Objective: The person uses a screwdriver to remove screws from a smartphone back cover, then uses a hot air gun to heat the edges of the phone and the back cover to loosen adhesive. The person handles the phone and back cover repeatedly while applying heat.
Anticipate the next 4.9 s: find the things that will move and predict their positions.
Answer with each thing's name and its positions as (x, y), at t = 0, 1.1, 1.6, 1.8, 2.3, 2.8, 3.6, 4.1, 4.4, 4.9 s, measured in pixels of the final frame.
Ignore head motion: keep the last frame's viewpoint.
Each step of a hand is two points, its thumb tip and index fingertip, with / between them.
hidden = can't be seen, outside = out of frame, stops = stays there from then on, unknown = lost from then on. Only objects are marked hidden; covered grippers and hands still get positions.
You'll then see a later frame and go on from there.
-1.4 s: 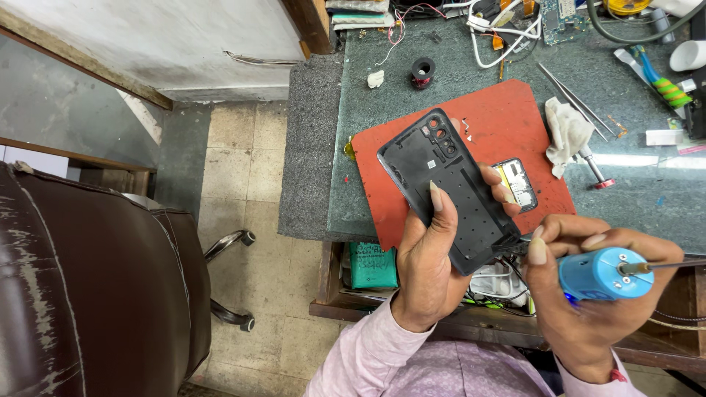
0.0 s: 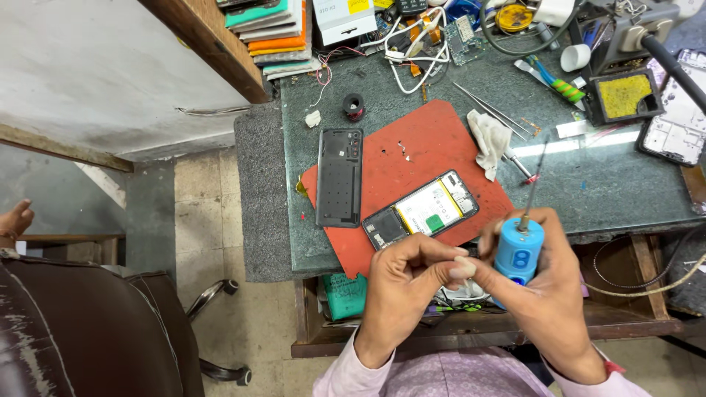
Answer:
blue rotary tool with metal rod: (518, 249) (510, 275) (503, 278) (493, 281) (503, 284) (402, 273) (435, 308) (441, 317) (439, 324) (447, 334)
small flat metal blade: (571, 129) (571, 129) (571, 129) (571, 129) (571, 129) (571, 129) (557, 146) (499, 213) (471, 246) (468, 234)
left hand: (461, 263)/(462, 255) (216, 249)/(218, 248) (228, 259)/(229, 259) (235, 258)/(236, 258) (231, 297)/(204, 284) (401, 296)/(399, 250) (430, 271)/(447, 259) (439, 274)/(455, 274) (434, 271)/(459, 280) (443, 283)/(475, 282)
right hand: (468, 266)/(504, 238) (502, 281)/(475, 251) (495, 284)/(470, 253) (488, 290)/(463, 258) (511, 264)/(478, 235) (413, 295)/(407, 233) (559, 157)/(560, 141) (508, 224)/(509, 203) (493, 255)/(485, 233) (484, 256)/(470, 236)

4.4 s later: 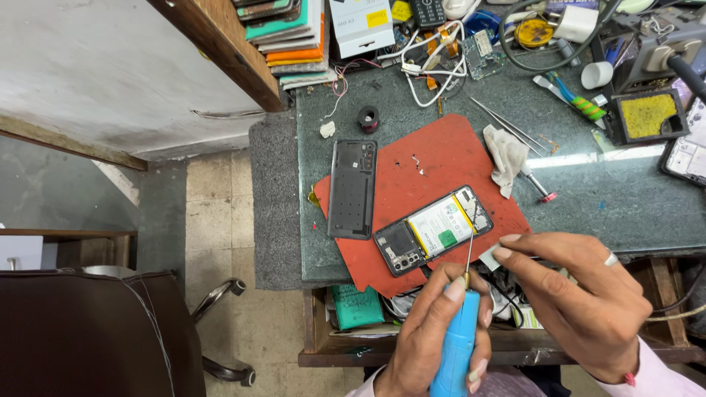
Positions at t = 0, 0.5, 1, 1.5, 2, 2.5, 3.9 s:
blue rotary tool with metal rod: (459, 336) (468, 348) (477, 358) (470, 360) (468, 360) (434, 346) hidden
small flat metal blade: (493, 258) (491, 246) (530, 218) (517, 241) (510, 235) (543, 128) hidden
left hand: (455, 282)/(479, 292) (465, 295)/(497, 295) (479, 308)/(507, 318) (472, 309)/(500, 315) (469, 312)/(493, 317) (413, 286)/(443, 296) (212, 395)/(234, 393)
right hand: (518, 268)/(511, 246) (508, 269)/(496, 249) (544, 235)/(540, 228) (532, 273)/(521, 254) (528, 266)/(509, 244) (526, 256)/(530, 205) unknown

